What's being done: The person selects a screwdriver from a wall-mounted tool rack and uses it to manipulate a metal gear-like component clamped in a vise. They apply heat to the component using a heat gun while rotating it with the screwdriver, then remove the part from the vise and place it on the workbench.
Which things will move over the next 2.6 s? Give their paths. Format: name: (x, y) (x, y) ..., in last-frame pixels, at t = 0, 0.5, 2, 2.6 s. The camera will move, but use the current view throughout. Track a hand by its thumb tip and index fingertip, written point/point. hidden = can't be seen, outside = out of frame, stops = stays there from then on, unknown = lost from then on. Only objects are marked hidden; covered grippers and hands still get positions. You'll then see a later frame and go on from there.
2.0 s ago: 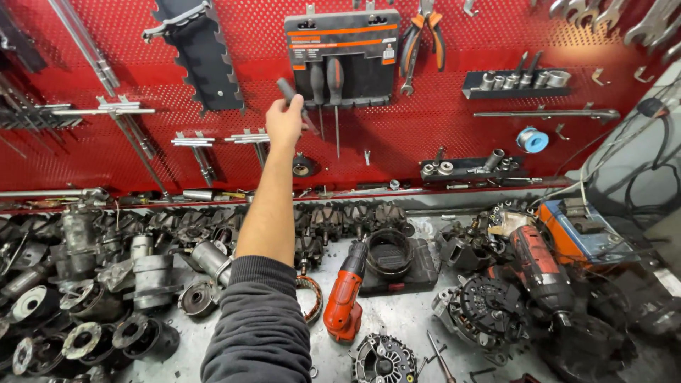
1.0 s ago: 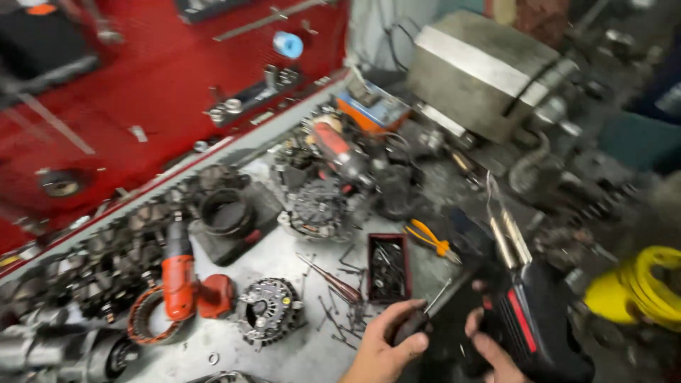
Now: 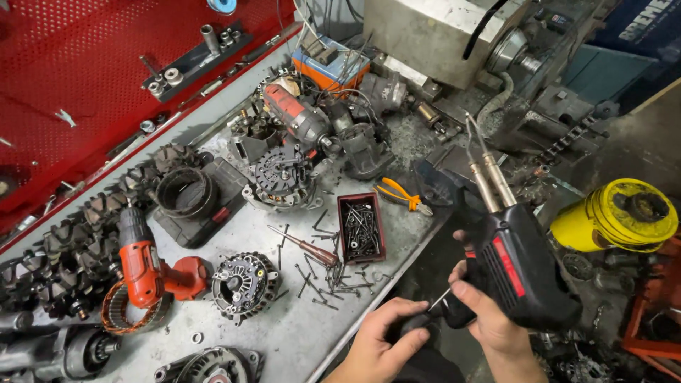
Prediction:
black-handled screwdriver: (426, 314) (404, 320) outside outside
black soldering heat gun: (517, 261) (571, 280) outside outside
left hand: (424, 337)/(425, 310) (398, 334)/(404, 312) outside outside
right hand: (454, 285)/(482, 231) (514, 299)/(539, 244) (382, 325)/(371, 302) outside

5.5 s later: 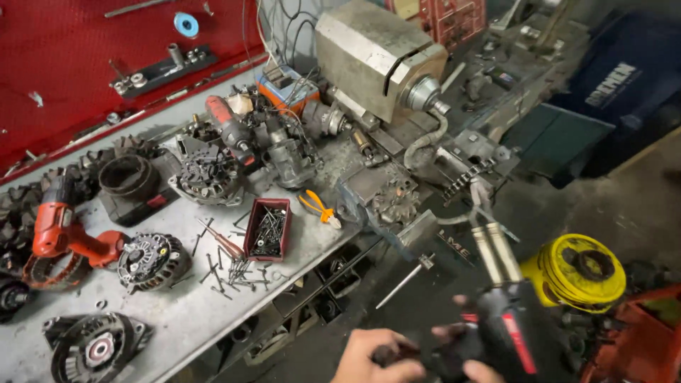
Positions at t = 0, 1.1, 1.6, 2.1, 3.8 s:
black-handled screwdriver: (385, 354) (358, 217) (362, 211) (360, 249) (338, 228)
black soldering heat gun: (516, 330) hidden hidden (513, 244) hidden
left hand: (414, 367)/(400, 355) (366, 221)/(364, 219) (375, 214)/(370, 211) (380, 244)/(373, 255) (344, 235)/(344, 229)

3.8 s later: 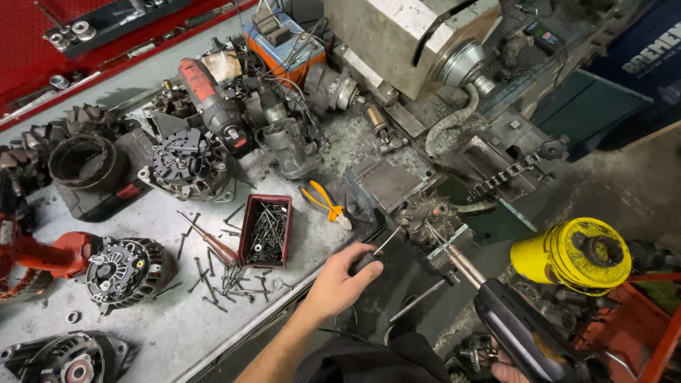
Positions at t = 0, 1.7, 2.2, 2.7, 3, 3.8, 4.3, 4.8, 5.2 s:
black-handled screwdriver: (370, 256) (396, 244) (402, 241) (427, 233) hidden hidden hidden hidden (421, 239)
black soldering heat gun: hidden hidden hidden hidden (575, 287) (569, 297) (578, 292) (575, 298) (569, 306)
left hand: (380, 268)/(377, 256) (398, 254)/(401, 232) (403, 253)/(404, 230) (426, 256)/(415, 246) (446, 244)/(442, 243) (457, 200)/(452, 189) (463, 216)/(461, 208) (441, 226)/(435, 220) (417, 255)/(407, 249)

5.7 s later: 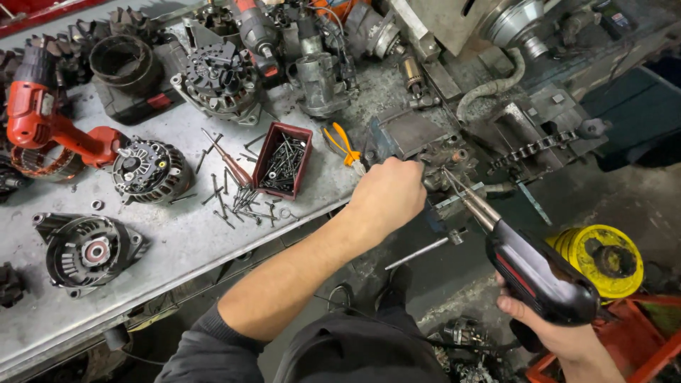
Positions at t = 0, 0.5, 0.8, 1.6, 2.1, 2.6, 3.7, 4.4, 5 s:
black-handled screwdriver: (426, 176) hidden hidden hidden (405, 160) (415, 167) (400, 181) (399, 168) (394, 166)
black soldering heat gun: (537, 274) (538, 270) (541, 265) (541, 260) (551, 276) (560, 293) (564, 326) (564, 331) (570, 341)
left hand: (415, 186)/(408, 185) (429, 175)/(427, 170) (438, 165)/(438, 153) (421, 150)/(420, 143) (400, 167)/(410, 157) (407, 182)/(400, 175) (398, 192)/(405, 172) (394, 178)/(404, 162) (391, 179)/(402, 166)
right hand: (501, 302)/(506, 263) (503, 297)/(509, 265) (505, 294)/(511, 259) (507, 293)/(510, 246) (510, 300)/(518, 245) (521, 320)/(523, 271) (532, 352)/(522, 298) (535, 359)/(514, 316) (535, 364)/(525, 316)

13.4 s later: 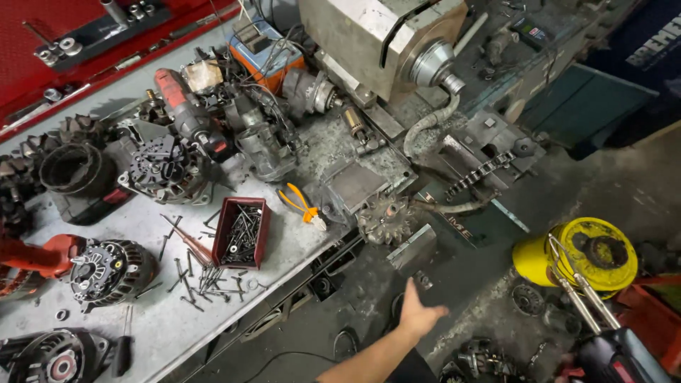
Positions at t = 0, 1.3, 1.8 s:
steel vise handle: (422, 282) (437, 280) (437, 280)
left hand: (446, 309)/(410, 276) (383, 254)/(346, 233) (413, 242)/(392, 177)

